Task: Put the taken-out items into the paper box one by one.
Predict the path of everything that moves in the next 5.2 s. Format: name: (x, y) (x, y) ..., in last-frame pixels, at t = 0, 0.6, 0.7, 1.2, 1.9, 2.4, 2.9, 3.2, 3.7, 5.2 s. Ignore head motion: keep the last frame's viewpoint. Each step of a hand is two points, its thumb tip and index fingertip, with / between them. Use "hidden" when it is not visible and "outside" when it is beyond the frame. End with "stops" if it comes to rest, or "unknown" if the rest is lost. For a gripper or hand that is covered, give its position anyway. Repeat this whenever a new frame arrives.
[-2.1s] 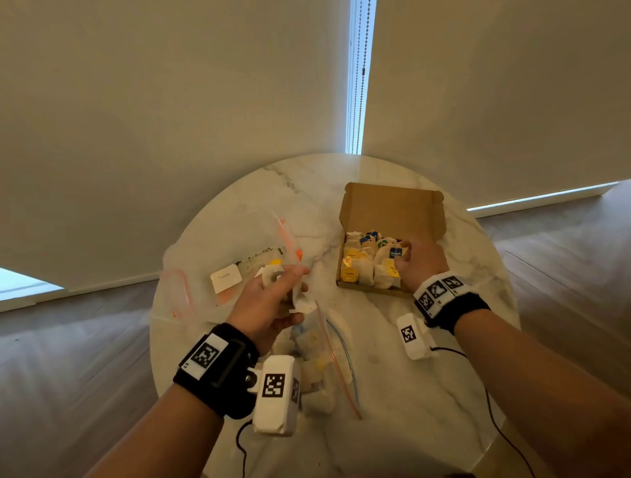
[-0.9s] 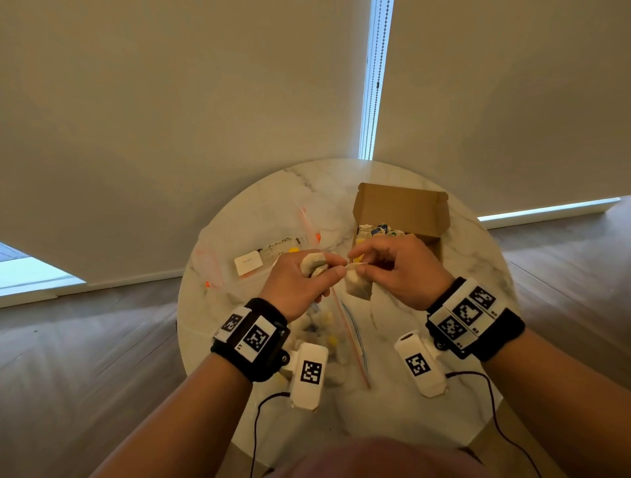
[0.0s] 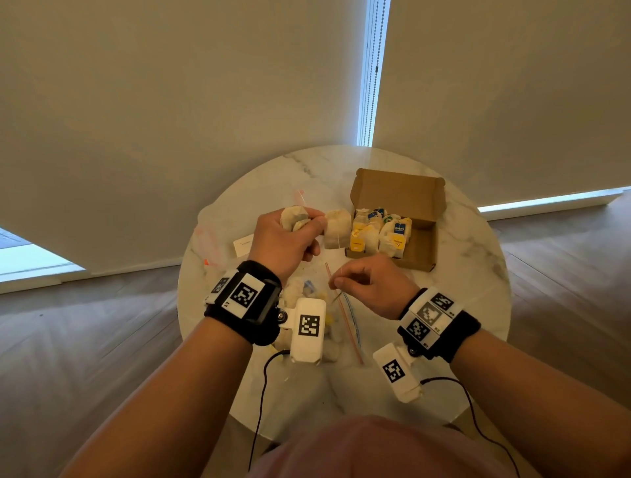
tea bag with green-yellow tag: (337, 229) (339, 228) (340, 229) (344, 256) (340, 261) (337, 261) (336, 281) (331, 273) (333, 265) (416, 216)
plain white tea bag: (293, 217) (291, 216) (291, 216) (295, 239) (300, 248) (302, 243) (308, 255) (319, 214) (352, 233) hidden
left hand: (323, 221)/(324, 221) (322, 218)/(324, 218) (323, 220)/(324, 220) (325, 243)/(327, 245) (328, 251)/(328, 254) (339, 252)/(334, 252) (334, 268)/(331, 264) (330, 268)/(328, 262) (332, 259)/(330, 252) (328, 254)/(328, 250)
right hand: (336, 279)/(329, 282) (347, 292)/(332, 293) (346, 291)/(339, 289) (356, 261)/(342, 259) (352, 237)/(343, 235) (350, 251)/(350, 245) (311, 248)/(309, 245) (336, 203)/(335, 198) (361, 226)/(358, 222) (420, 211)/(421, 207)

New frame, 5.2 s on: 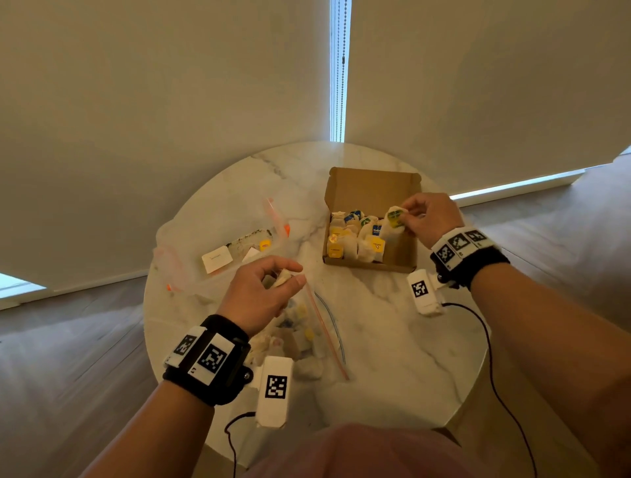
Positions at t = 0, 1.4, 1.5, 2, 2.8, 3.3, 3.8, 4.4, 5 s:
plain white tea bag: (283, 279) (278, 271) (278, 269) (281, 267) (280, 263) (311, 247) (293, 264) (298, 263) (391, 215)
plain white tea bag: hidden hidden hidden hidden hidden (279, 267) (287, 275) (296, 270) (390, 220)
left hand: (302, 276)/(301, 271) (293, 270)/(294, 262) (293, 269)/(295, 259) (298, 263)/(297, 254) (276, 251)/(290, 250) (279, 271)/(285, 259) (281, 254)/(291, 254) (299, 272)/(298, 261) (292, 266)/(296, 261)
right hand: (398, 216)/(398, 212) (408, 215)/(406, 219) (410, 218)/(408, 224) (389, 238)/(385, 235) (277, 292)/(275, 286) (318, 241)/(313, 236) (303, 253)/(295, 251) (308, 259)/(311, 253) (395, 208)/(395, 207)

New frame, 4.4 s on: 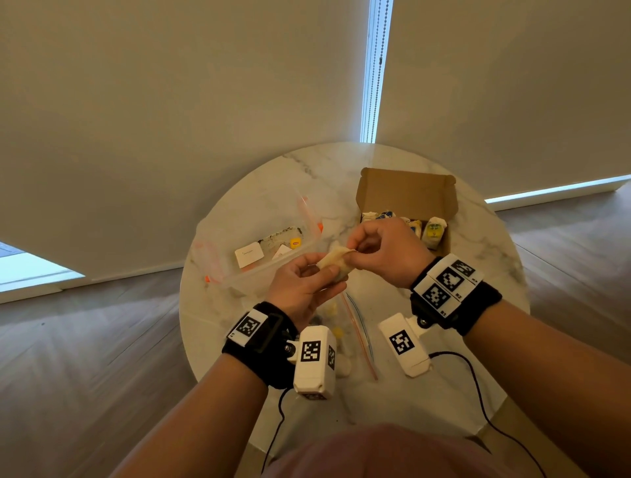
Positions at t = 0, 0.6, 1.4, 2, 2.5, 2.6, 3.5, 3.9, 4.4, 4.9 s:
plain white tea bag: (335, 260) (426, 217) (427, 243) stops
plain white tea bag: (332, 267) (424, 222) hidden hidden hidden hidden hidden hidden hidden hidden
clear zip bag of tea bags: (340, 333) (340, 333) (340, 333) (340, 333) (304, 342) (305, 345) (317, 354) (315, 334) (316, 349) (325, 347)
left hand: (336, 269)/(334, 258) (328, 263)/(331, 259) (326, 262)/(333, 258) (291, 284)/(295, 280) (251, 305)/(233, 310) (253, 297)/(233, 308) (270, 302)/(269, 311) (259, 318)/(263, 317) (258, 318)/(263, 320) (306, 315)/(315, 312)
right hand: (345, 256)/(348, 251) (431, 210)/(430, 209) (431, 238)/(435, 235) (348, 287)/(369, 305) (338, 288)/(338, 297) (337, 292)/(337, 300) (355, 304)/(358, 312) (373, 307)/(374, 314) (373, 304)/(376, 314) (363, 302)/(364, 306)

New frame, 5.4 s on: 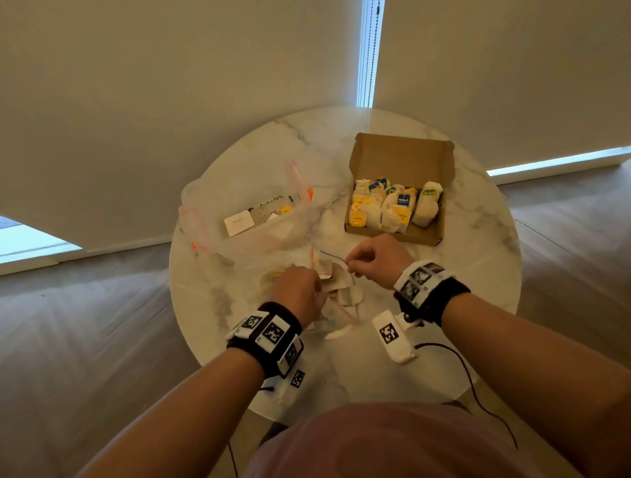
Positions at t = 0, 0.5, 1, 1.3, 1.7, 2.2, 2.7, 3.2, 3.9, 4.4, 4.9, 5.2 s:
clear zip bag of tea bags: (320, 288) (306, 276) (302, 273) (306, 276) (321, 293) (305, 331) stops
tea bag with blue tag: hidden hidden hidden hidden hidden hidden hidden hidden hidden (342, 232) (363, 229) (376, 222)
small bunch of tea bags: hidden hidden (330, 292) (344, 280) (361, 247) (338, 234) (325, 249) (332, 215) (321, 248) (315, 247) (300, 254) (302, 257)
left hand: (326, 288)/(321, 286) (324, 290)/(323, 288) (319, 292)/(320, 289) (319, 293)/(319, 289) (331, 290)/(327, 271) (359, 286)/(361, 243) (341, 239)/(349, 240) (315, 249)/(333, 243) (334, 219)/(346, 223) (321, 234)/(331, 221) (311, 248)/(319, 231) (314, 246)/(319, 235)
right hand: (348, 263)/(345, 264) (339, 316)/(329, 263) (335, 297)/(333, 288) (354, 282)/(357, 278) (370, 257)/(364, 253) (346, 239)/(350, 238) (334, 251)/(332, 251) (338, 221)/(334, 220) (327, 254)/(318, 234) (343, 239)/(345, 220) (373, 212)/(372, 209) (388, 209)/(387, 204)

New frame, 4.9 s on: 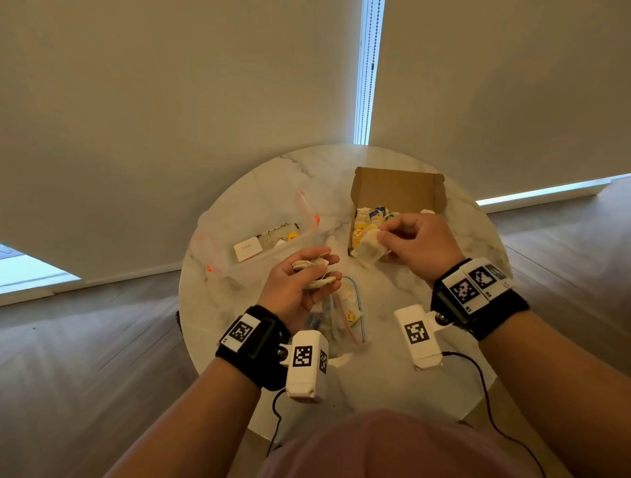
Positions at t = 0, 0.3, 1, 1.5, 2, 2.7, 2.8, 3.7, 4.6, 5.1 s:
tea bag with blue tag: (370, 249) (381, 243) (385, 226) (368, 261) (354, 247) (342, 225) (340, 224) (357, 254) (350, 250) (358, 241)
small bunch of tea bags: (314, 273) (316, 275) (302, 291) (326, 255) (311, 241) (299, 222) hidden hidden (311, 239) hidden
left hand: (324, 267)/(331, 251) (327, 264)/(331, 255) (308, 258)/(306, 272) (358, 251)/(360, 247) (345, 237)/(349, 235) (332, 213)/(333, 214) (329, 211)/(330, 212) (345, 241)/(346, 241) (344, 231)/(342, 233) (353, 250)/(352, 241)
right hand: (379, 234)/(377, 232) (391, 232)/(390, 227) (391, 207)/(389, 203) (367, 241)/(361, 237) (377, 260)/(357, 235) (356, 292)/(334, 289) (354, 292)/(339, 287) (347, 210)/(351, 201) (355, 232)/(362, 226) (364, 229)/(357, 232)

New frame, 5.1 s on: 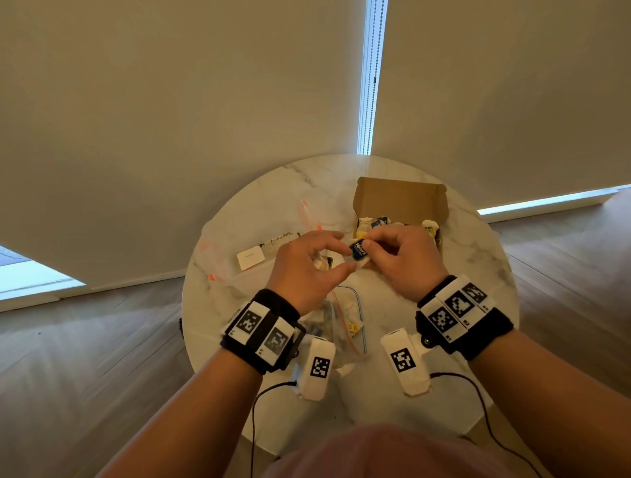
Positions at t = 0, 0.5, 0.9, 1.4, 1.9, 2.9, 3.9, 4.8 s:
tea bag with blue tag: (359, 253) (343, 259) (327, 235) (319, 231) (312, 227) (325, 241) (333, 216) (336, 215)
tea bag with dark tag: hidden hidden (323, 259) (354, 266) (366, 248) (373, 254) (345, 238) (348, 236)
small bunch of tea bags: hidden hidden hidden (313, 252) (308, 250) (298, 246) (303, 231) (306, 231)
left hand: (354, 262)/(352, 253) (332, 220)/(351, 253) (311, 224)/(332, 234) (309, 234)/(323, 227) (315, 229)/(317, 224) (326, 240)/(326, 237) (333, 224)/(334, 223) (338, 223)/(338, 222)
right hand: (365, 241)/(357, 243) (347, 235)/(350, 237) (327, 268)/(331, 264) (369, 261)/(363, 255) (382, 246)/(378, 243) (378, 241)/(374, 236) (363, 263)/(360, 268) (352, 303)/(339, 289)

